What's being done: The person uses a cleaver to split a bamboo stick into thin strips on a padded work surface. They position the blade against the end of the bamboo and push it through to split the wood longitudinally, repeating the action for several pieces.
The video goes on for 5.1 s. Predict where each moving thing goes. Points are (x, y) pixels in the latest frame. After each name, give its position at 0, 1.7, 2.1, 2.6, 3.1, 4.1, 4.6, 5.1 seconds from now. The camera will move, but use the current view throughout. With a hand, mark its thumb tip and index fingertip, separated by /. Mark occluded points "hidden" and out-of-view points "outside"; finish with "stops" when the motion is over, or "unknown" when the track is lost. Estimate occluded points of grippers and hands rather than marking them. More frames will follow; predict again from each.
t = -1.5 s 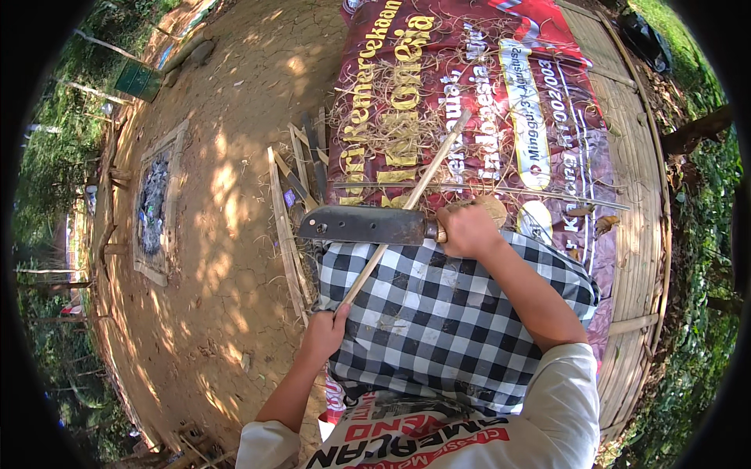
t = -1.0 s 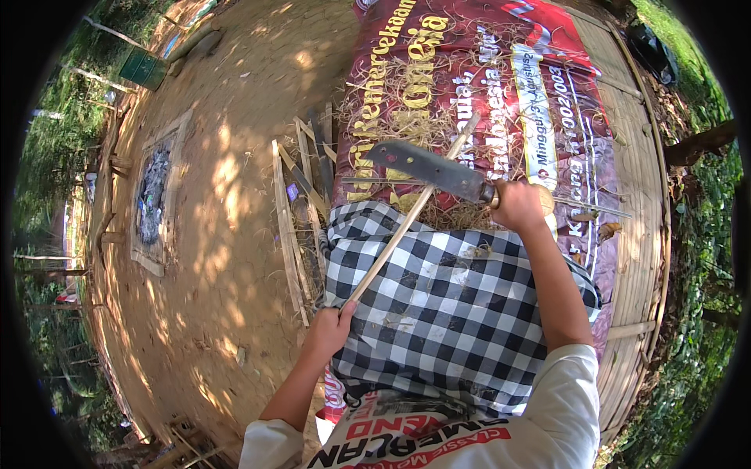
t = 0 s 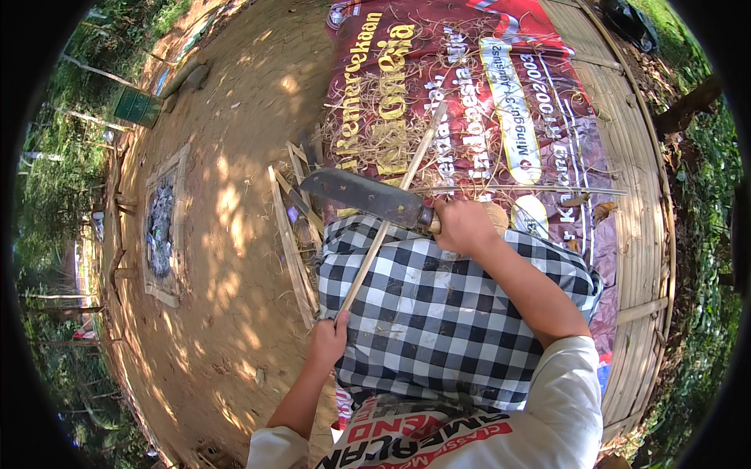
cleaver with wooden handle: (394, 205) (382, 237) (435, 179) (412, 216) (402, 211) (407, 196) (445, 148) (427, 174)
long bamboo strip: (385, 226) (388, 211) (395, 216) (396, 193) (384, 217) (389, 220) (385, 214) (383, 210)
right hand: (446, 229)/(445, 214) (435, 249)/(433, 232) (479, 209)/(481, 194) (458, 216)/(466, 202) (457, 227)/(451, 193) (450, 232)/(444, 199) (479, 193)/(484, 159) (463, 204)/(472, 176)

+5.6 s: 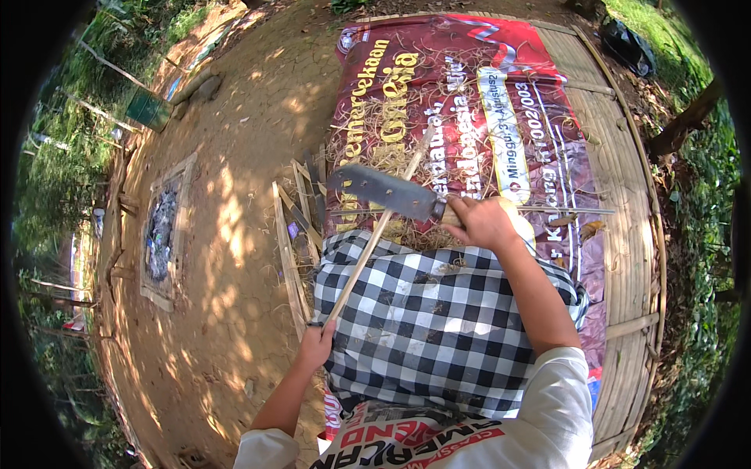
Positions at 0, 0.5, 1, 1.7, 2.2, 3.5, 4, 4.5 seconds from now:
cleaver with wooden handle: (413, 200) (401, 218) (383, 240) (388, 237) (379, 247) (395, 253) (455, 177) (420, 212)
long bamboo strip: (379, 231) (378, 237) (386, 221) (398, 220) (395, 223) (402, 226) (398, 233) (396, 242)
right hand: (444, 226)/(453, 202) (434, 240)/(445, 216) (416, 262)/(429, 238) (422, 255)/(434, 228) (413, 272)/(429, 247) (428, 264)/(447, 239) (474, 206)/(499, 201) (447, 237)/(467, 219)

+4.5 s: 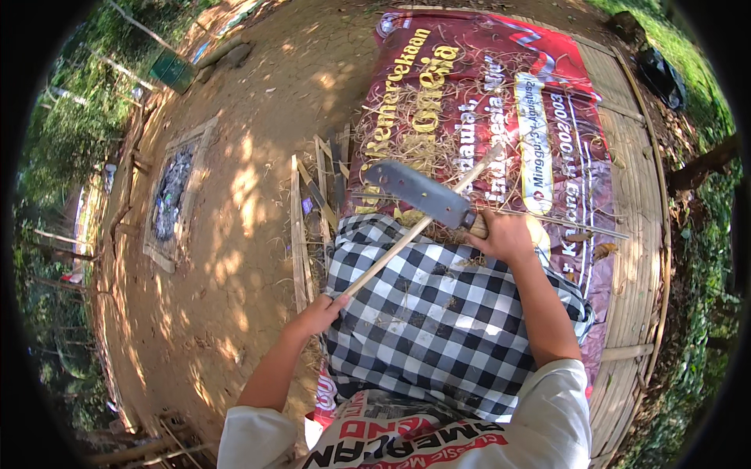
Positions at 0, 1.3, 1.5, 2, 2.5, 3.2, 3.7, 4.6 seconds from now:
cleaver with wooden handle: (444, 205) (481, 180) (504, 168) (506, 158) (550, 166) (564, 167) (530, 164) (380, 281)
long bamboo strip: (414, 231) (107, 171) (141, 188) (366, 204) (429, 239) (449, 243) (432, 213) (416, 217)
left hand: (346, 295)/(333, 318) (62, 172)/(83, 170) (123, 181)/(152, 158) (354, 205)/(364, 182) (427, 235)/(438, 220) (344, 300)/(325, 293) (339, 313)/(328, 330) (348, 318)/(338, 335)
right hand: (467, 234)/(488, 219) (490, 221)/(512, 214) (503, 208)/(519, 210) (492, 213)/(498, 212) (510, 206)/(504, 196) (523, 207)/(521, 195) (504, 218)/(508, 210) (409, 308)/(426, 283)

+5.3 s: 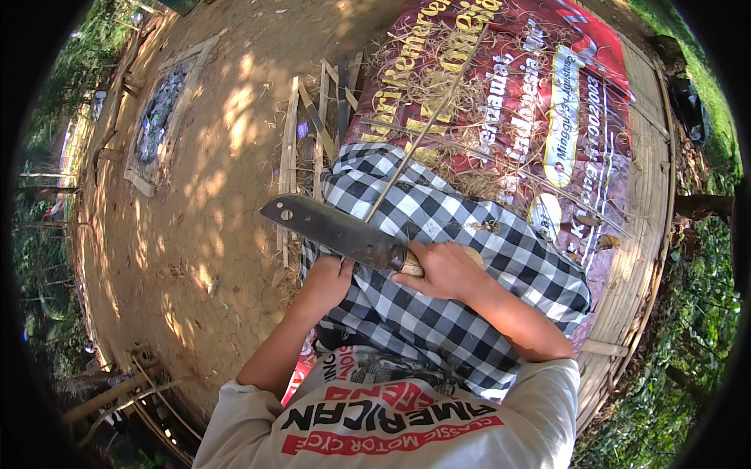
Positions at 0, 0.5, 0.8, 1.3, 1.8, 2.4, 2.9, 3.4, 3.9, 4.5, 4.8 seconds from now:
cleaver with wooden handle: (366, 244) (372, 241) (377, 240) (422, 204) (396, 212) (446, 169) (466, 164) (446, 179) (484, 148) (487, 138) (443, 166)
long bamboo strip: (407, 158) (413, 157) (415, 155) (419, 155) (421, 152) (439, 144) (429, 163) (442, 147) (448, 152) (451, 146) (452, 142)
left hand: (350, 257)/(346, 257) (349, 257)/(344, 265) (349, 254)/(341, 270) (349, 253)/(337, 275) stops
right hand: (396, 281)/(414, 252) (403, 270)/(424, 247) (410, 267)/(431, 243) (447, 240)/(470, 221) (422, 250)/(449, 230) (465, 203)/(492, 190) (489, 195)/(516, 188) (466, 219)/(489, 204) (499, 186)/(521, 175) (501, 178)/(524, 173) (462, 206)/(490, 196)

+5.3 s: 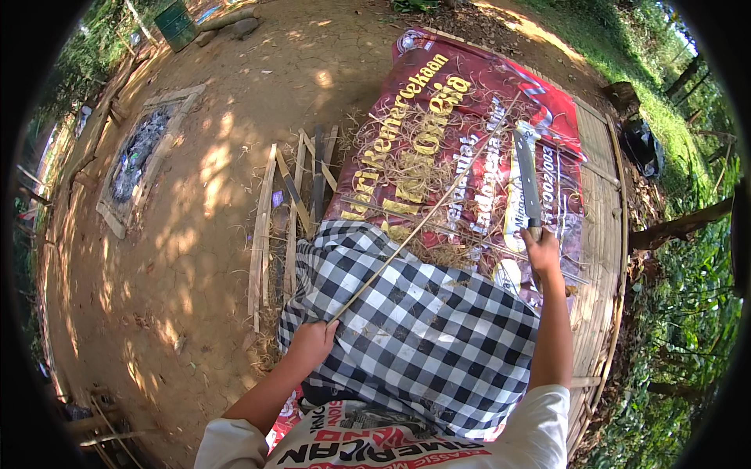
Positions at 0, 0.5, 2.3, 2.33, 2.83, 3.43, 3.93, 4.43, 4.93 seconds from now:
cleaver with wooden handle: (532, 202) (521, 223) (404, 271) (407, 270) (475, 234) (394, 280) (448, 263) (433, 249) (382, 282)
long bamboo strip: (429, 215) (435, 218) (426, 239) (426, 240) (436, 240) (427, 238) (440, 233) (436, 226) (431, 227)
right hand: (521, 231)/(531, 235) (516, 260)/(523, 259) (430, 294)/(445, 272) (431, 294)/(447, 272) (485, 269)/(504, 256) (421, 300)/(439, 279) (465, 288)/(485, 271) (451, 277)/(474, 263) (414, 302)/(434, 284)

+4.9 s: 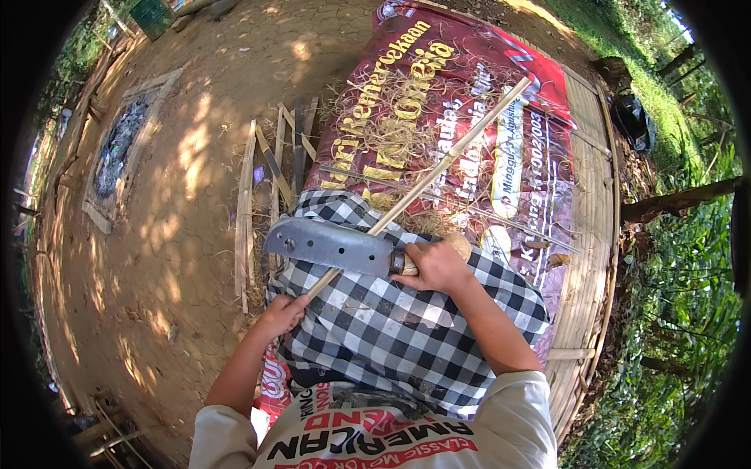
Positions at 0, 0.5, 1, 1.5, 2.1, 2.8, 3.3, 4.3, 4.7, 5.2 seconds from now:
cleaver with wooden handle: (364, 253) (394, 219) (432, 201) (408, 208) (415, 204) (379, 225) (390, 222) (479, 159) (494, 191) (373, 239)
left hand: (307, 295)/(296, 318) (308, 294)/(299, 317) (309, 293)/(297, 316) (307, 291)/(297, 315) (306, 294)/(295, 318) (304, 293)/(291, 317) (304, 293)/(293, 317) (305, 294)/(295, 317) (304, 304)/(302, 324) (304, 311)/(298, 316)
right hand: (398, 273)/(418, 254) (414, 254)/(437, 238) (443, 236)/(463, 224) (427, 240)/(446, 222) (430, 238)/(452, 224) (408, 247)/(426, 224) (421, 239)/(442, 220) (474, 198)/(494, 202) (489, 234)/(502, 235) (397, 276)/(416, 261)

